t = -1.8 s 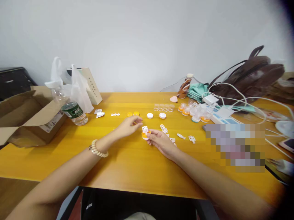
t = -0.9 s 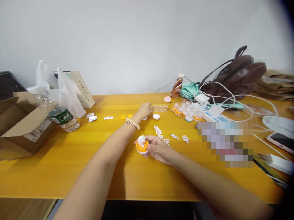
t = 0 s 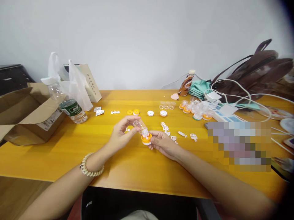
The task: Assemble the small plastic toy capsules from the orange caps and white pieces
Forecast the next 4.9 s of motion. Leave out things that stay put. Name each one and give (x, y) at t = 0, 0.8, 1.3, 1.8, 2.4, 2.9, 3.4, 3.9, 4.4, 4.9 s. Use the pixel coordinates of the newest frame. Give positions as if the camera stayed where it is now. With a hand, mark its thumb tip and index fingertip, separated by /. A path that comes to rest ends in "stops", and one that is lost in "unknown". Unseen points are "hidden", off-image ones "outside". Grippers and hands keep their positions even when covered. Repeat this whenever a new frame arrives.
clear plastic dome: (140, 125) (144, 132) (145, 134) (143, 134) stops
left hand: (139, 128)/(139, 119) (144, 135)/(145, 127) (143, 136)/(147, 129) (140, 138)/(147, 123) (140, 133)/(147, 123) (138, 135)/(145, 123) (141, 135)/(147, 122) (141, 135)/(145, 120) (143, 136)/(143, 123) (144, 138)/(142, 126)
right hand: (150, 140)/(144, 137) (150, 140)/(145, 140) (149, 140)/(144, 140) (147, 140)/(143, 142) (147, 140)/(143, 140) (147, 141)/(142, 141) (148, 140)/(143, 141) (147, 140)/(142, 140) (147, 140)/(141, 138) (146, 141)/(143, 143)

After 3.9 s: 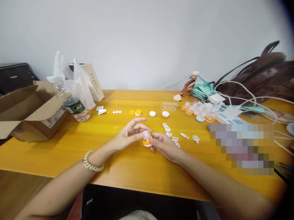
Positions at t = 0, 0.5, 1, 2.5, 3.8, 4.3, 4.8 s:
orange and white toy base with white figure: (147, 140) (147, 139) (146, 142) (148, 135) (195, 114) (191, 113) hidden
clear plastic dome: (147, 135) (146, 134) (146, 136) (144, 130) (196, 109) (192, 108) hidden
left hand: (143, 135)/(147, 120) (145, 136)/(145, 123) (146, 138)/(144, 126) (148, 139)/(143, 121) (149, 145)/(153, 134) (119, 114)/(122, 108) (120, 113)/(121, 115)
right hand: (148, 140)/(144, 140) (148, 140)/(143, 138) (148, 141)/(144, 143) (154, 131)/(146, 139) (192, 115)/(199, 109) (185, 113)/(190, 115) (178, 114)/(183, 117)

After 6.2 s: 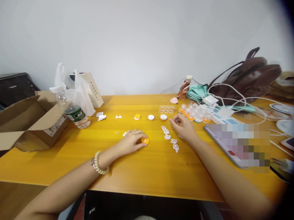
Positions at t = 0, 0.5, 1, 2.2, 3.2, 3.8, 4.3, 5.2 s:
left hand: (147, 144)/(148, 138) (131, 126)/(131, 126) (123, 135)/(125, 135) (115, 132)/(116, 133) (141, 144)/(141, 144) stops
right hand: (170, 119)/(174, 122) (153, 132)/(155, 133) (145, 148)/(143, 134) (146, 147)/(145, 142) stops

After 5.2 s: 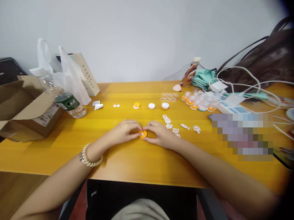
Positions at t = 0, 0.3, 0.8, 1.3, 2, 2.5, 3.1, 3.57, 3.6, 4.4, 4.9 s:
small white gear: hidden hidden hidden hidden hidden (124, 126) (124, 126) (124, 126) (124, 126) (141, 137) (141, 137)
left hand: (141, 134)/(142, 132) (141, 137)/(142, 132) (139, 135)/(144, 132) (139, 135)/(144, 133) (140, 136)/(145, 134) (130, 122)/(133, 121) (122, 125)/(124, 124) (123, 125)/(124, 125) (122, 125)/(124, 125) (140, 138)/(142, 139) (137, 141)/(142, 141)

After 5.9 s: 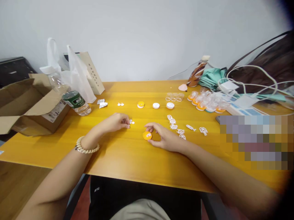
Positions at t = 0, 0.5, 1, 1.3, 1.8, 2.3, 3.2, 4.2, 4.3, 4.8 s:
orange cap: (147, 136) (147, 137) (148, 138) (148, 137) (146, 137) (148, 134) (148, 133) (152, 127) (152, 127) (150, 131)
small white gear: (148, 135) (148, 136) (149, 136) (149, 135) (147, 135) (149, 132) hidden hidden hidden (150, 128)
small white gear: (130, 123) (144, 135) (145, 137) (145, 138) (144, 138) (146, 135) hidden hidden hidden (148, 133)
left hand: (130, 126)/(129, 125) (142, 135)/(144, 136) (144, 139)/(144, 140) (143, 141)/(144, 142) (142, 142)/(144, 132) (145, 137)/(150, 130) (147, 133)/(145, 133) (147, 135)/(151, 131) (147, 134)/(153, 131) (150, 131)/(148, 127)
right hand: (150, 140)/(145, 128) (150, 141)/(145, 132) (149, 141)/(145, 132) (150, 142)/(146, 133) (151, 143)/(146, 132) (150, 130)/(151, 126) (148, 130)/(152, 126) (153, 125)/(158, 121) (153, 124)/(158, 119) (152, 126)/(154, 123)

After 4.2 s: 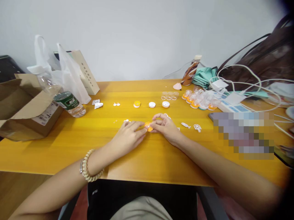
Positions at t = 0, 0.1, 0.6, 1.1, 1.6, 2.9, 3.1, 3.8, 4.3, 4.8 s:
round white cap: (152, 105) (152, 105) (152, 105) (152, 105) (152, 105) (139, 123) (139, 124) (143, 129) (143, 130) (142, 132)
left hand: (144, 134)/(148, 130) (145, 133)/(150, 130) (147, 130)/(145, 126) (147, 125)/(144, 123) (148, 109)/(152, 104) (138, 126)/(141, 118) (139, 128)/(141, 121) (143, 135)/(145, 125) (141, 134)/(147, 126) (141, 135)/(148, 128)
right hand: (150, 124)/(155, 120) (150, 123)/(155, 118) (149, 125)/(151, 122) (145, 133)/(145, 123) (146, 134)/(144, 124) (145, 132)/(142, 121) (145, 133)/(141, 120) (144, 135)/(139, 124) (144, 135)/(145, 127) (144, 136)/(144, 128)

